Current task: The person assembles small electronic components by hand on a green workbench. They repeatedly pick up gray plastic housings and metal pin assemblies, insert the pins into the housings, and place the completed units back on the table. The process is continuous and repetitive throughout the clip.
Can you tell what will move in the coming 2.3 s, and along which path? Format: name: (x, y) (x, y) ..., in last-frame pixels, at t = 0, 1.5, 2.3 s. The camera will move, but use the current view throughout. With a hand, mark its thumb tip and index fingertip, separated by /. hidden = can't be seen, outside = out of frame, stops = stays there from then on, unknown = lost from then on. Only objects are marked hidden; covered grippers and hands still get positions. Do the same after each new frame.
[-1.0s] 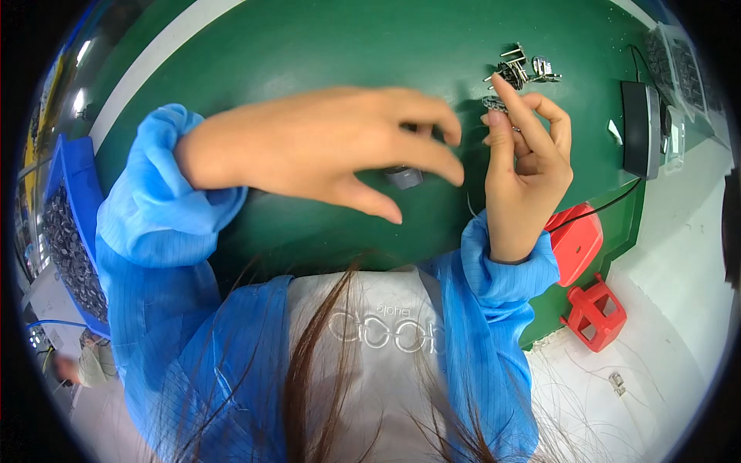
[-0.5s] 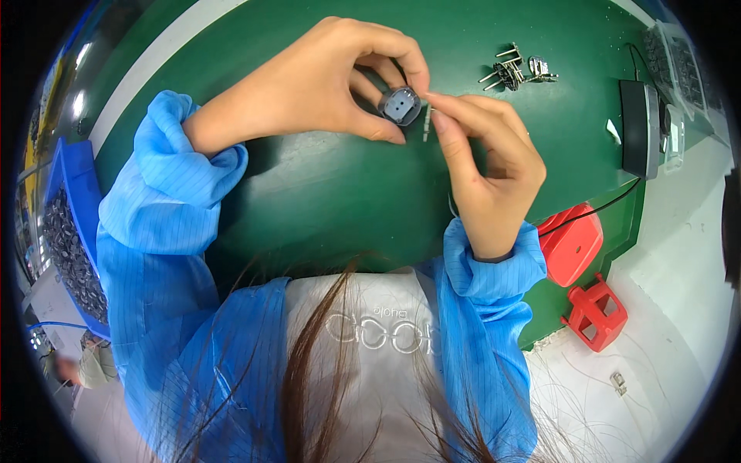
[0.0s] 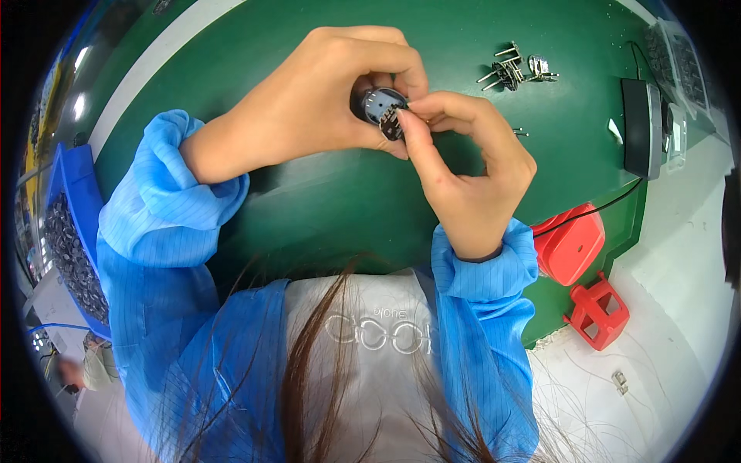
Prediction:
gray plastic housing: (382, 105) (405, 116) (402, 104)
metal pin assembly: (394, 124) (413, 122) (409, 117)
left hand: (394, 131)/(405, 99) (392, 131)/(411, 106) (385, 118)/(403, 87)
right hand: (409, 118)/(422, 105) (430, 115)/(437, 101) (411, 119)/(421, 76)

